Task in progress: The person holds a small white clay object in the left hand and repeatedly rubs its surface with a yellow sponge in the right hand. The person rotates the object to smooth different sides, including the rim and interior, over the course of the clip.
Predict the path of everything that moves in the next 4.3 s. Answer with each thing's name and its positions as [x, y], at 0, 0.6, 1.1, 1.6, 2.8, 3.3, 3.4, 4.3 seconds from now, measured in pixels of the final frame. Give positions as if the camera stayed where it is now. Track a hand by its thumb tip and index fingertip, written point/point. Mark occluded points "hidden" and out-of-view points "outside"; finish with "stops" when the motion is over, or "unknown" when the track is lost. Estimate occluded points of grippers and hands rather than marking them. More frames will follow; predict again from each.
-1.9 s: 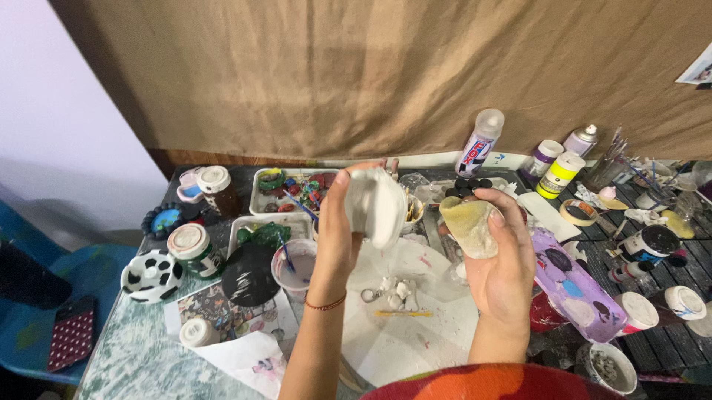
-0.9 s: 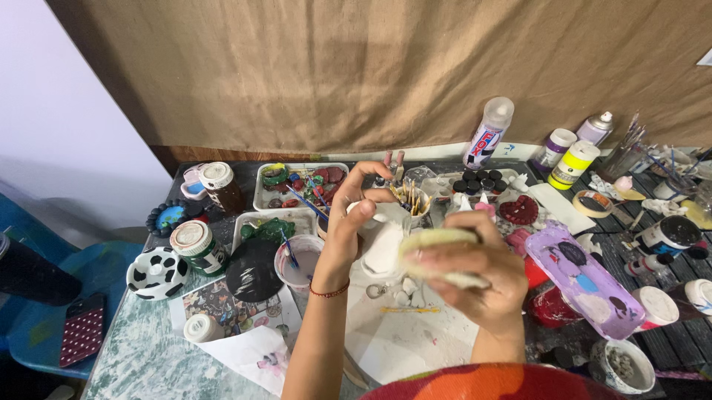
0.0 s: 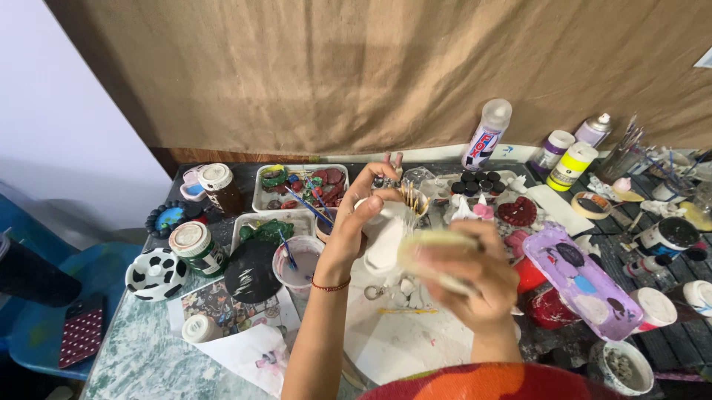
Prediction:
small white clay dish: [384, 239] [386, 245] [390, 245] [389, 246] [394, 259] [393, 257] [393, 256] [408, 225]
yellow sponge: [438, 258] [438, 257] [437, 269] [438, 269] [458, 229] [459, 229] [460, 253] [480, 255]
left hand: [380, 201]/[391, 176] [380, 203]/[393, 173] [379, 201]/[395, 173] [384, 206]/[400, 177] [384, 218]/[415, 194] [382, 218]/[410, 194] [386, 217]/[409, 193] [385, 179]/[395, 176]
right hand: [413, 275]/[430, 260] [418, 272]/[428, 261] [413, 291]/[425, 275] [413, 299]/[424, 280] [442, 235]/[449, 228] [447, 234]/[454, 227] [445, 247]/[458, 252] [473, 262]/[483, 253]

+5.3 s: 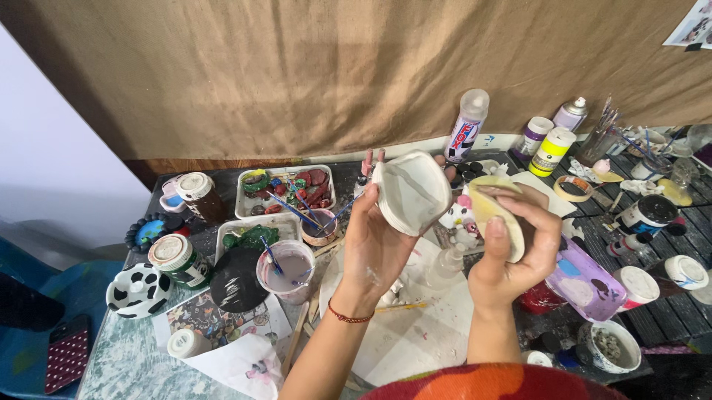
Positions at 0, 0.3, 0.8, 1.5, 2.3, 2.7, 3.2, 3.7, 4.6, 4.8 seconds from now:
small white clay dish: [412, 192] [406, 196] [399, 194] [373, 205] [365, 205] [390, 205] [415, 214] [420, 206] [420, 192] [426, 199]
yellow sponge: [495, 214] [481, 216] [506, 221] [446, 232] [406, 235] [447, 221] [476, 210] [477, 208] [456, 217] [479, 207]
left hand: [374, 180]/[421, 155] [371, 197]/[386, 141] [348, 177]/[396, 145] [350, 194]/[354, 162] [318, 197]/[351, 167] [342, 196]/[370, 167] [366, 191]/[396, 172] [421, 232]/[403, 157] [408, 208]/[417, 171] [412, 205]/[425, 174]
right hand: [495, 218]/[507, 205] [476, 220]/[491, 207] [514, 228]/[524, 211] [432, 256]/[448, 221] [390, 248]/[396, 232] [396, 235]/[454, 205] [422, 230]/[484, 192] [456, 204]/[476, 187] [436, 215]/[449, 204] [460, 204]/[470, 190]

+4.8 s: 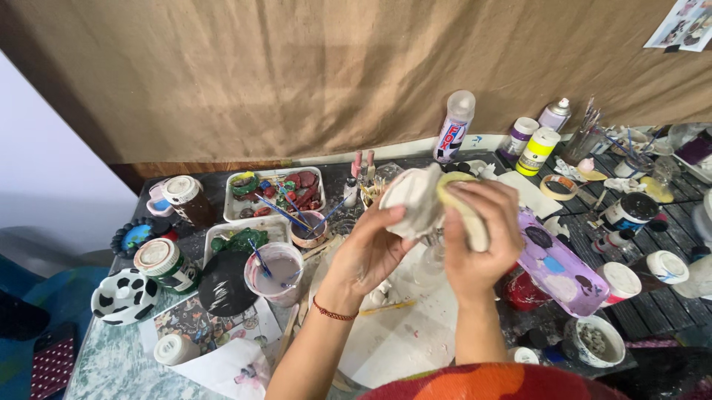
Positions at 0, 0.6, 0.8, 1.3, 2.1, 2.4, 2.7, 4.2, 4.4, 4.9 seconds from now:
small white clay dish: [412, 200] [409, 206] [393, 188] [422, 216] [416, 211] [401, 208] [376, 207] [350, 230] [341, 219] [342, 218]
yellow sponge: [462, 208] [461, 211] [413, 231] [479, 206] [472, 209] [454, 212] [426, 205] [398, 229] [364, 259] [362, 263]
left hand: [397, 207]/[411, 176] [391, 211]/[410, 173] [368, 194]/[399, 170] [396, 228]/[419, 187] [393, 222]/[421, 201] [383, 216]/[400, 174] [345, 186]/[365, 154] [324, 209]/[350, 166] [314, 204]/[334, 167] [314, 202]/[334, 164]
right hand: [443, 205]/[452, 191] [445, 207]/[457, 195] [393, 239]/[403, 224] [465, 200]/[473, 187] [455, 207]/[466, 192] [437, 209]/[448, 196] [411, 207]/[419, 192] [382, 234]/[390, 218] [345, 278]/[347, 250] [342, 280]/[345, 259]

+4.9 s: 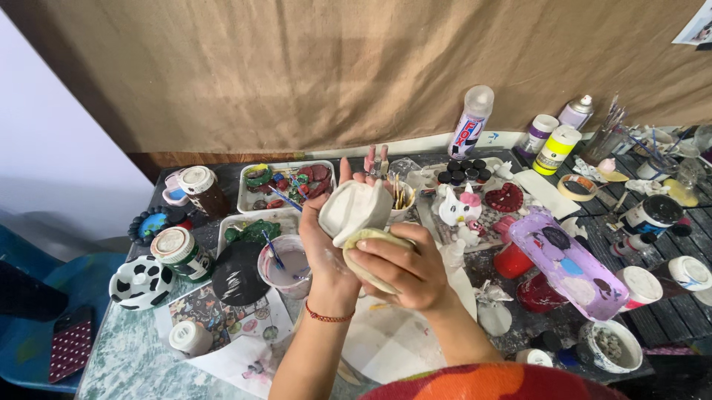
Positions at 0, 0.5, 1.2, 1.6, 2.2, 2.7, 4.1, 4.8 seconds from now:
small white clay dish: [355, 211] [362, 217] [374, 240] [358, 227] [359, 228] [363, 224] [360, 216] [345, 211]
yellow sponge: [376, 257] [418, 248] [442, 230] [423, 239] [425, 234] [431, 230] [420, 232] [386, 263]
left hand: [327, 195]/[348, 156] [326, 188]/[360, 164] [339, 203]/[372, 197] [326, 198]/[354, 186] [328, 199]/[356, 188] [331, 193]/[358, 183] [322, 192]/[342, 177] [301, 199]/[315, 179]
right hand: [355, 274]/[359, 253] [406, 268]/[397, 249] [434, 240]/[434, 219] [415, 250]/[406, 237] [415, 242]/[417, 224] [423, 234]/[424, 216] [416, 240]/[428, 217] [384, 271]/[382, 256]

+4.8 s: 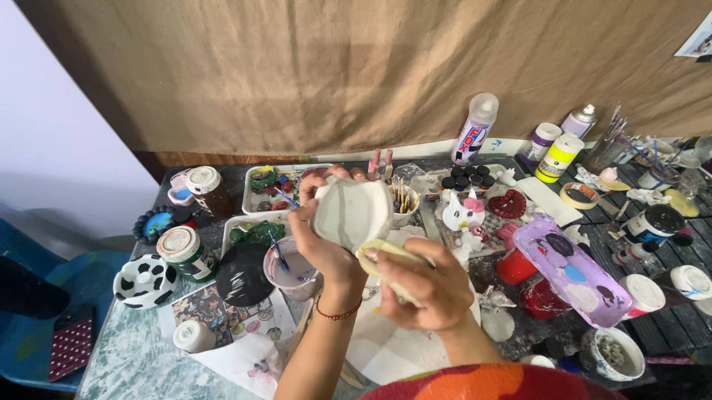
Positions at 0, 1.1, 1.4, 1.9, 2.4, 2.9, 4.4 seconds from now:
small white clay dish: [352, 214] [349, 223] [354, 222] [366, 221] [363, 218] [363, 217] [365, 231]
yellow sponge: [392, 267] [400, 257] [416, 239] [425, 234] [403, 257] [405, 253] [430, 235]
left hand: [308, 201]/[323, 182] [305, 208]/[319, 189] [313, 203]/[329, 187] [332, 193]/[352, 183] [323, 189]/[346, 180] [328, 186]/[350, 177] [326, 187]/[356, 178]
right hand: [388, 274]/[388, 259] [382, 279]/[386, 256] [399, 255]/[397, 239] [408, 246]/[412, 229] [390, 274]/[388, 254] [388, 282]/[391, 255] [418, 240]/[416, 228]

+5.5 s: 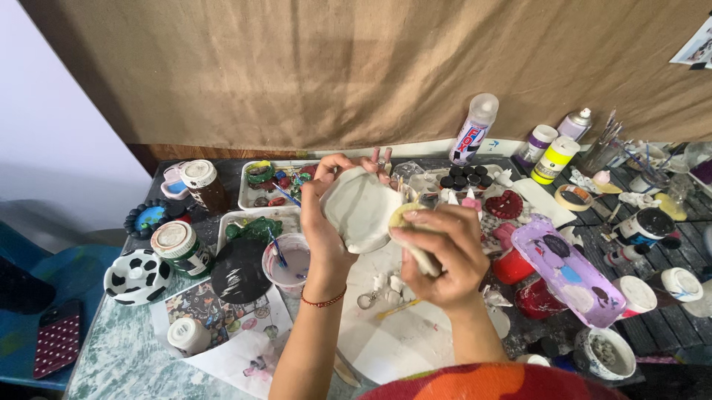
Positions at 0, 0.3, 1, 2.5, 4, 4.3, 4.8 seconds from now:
small white clay dish: [360, 209] [367, 210] [363, 207] [373, 212] [392, 219] [385, 220] [381, 213]
yellow sponge: [414, 233] [422, 222] [413, 233] [395, 242] [413, 243] [426, 229] [399, 252]
left hand: [329, 180]/[348, 166] [335, 178]/[354, 167] [323, 181]/[342, 170] [347, 190]/[363, 180] [367, 199]/[386, 188] [366, 197]/[379, 185] [354, 191]/[369, 182]
right hand: [406, 238]/[399, 227] [414, 228]/[414, 213] [401, 240]/[403, 229] [376, 256]/[385, 242] [400, 243]/[416, 228] [407, 228]/[426, 214] [387, 250]/[399, 237]

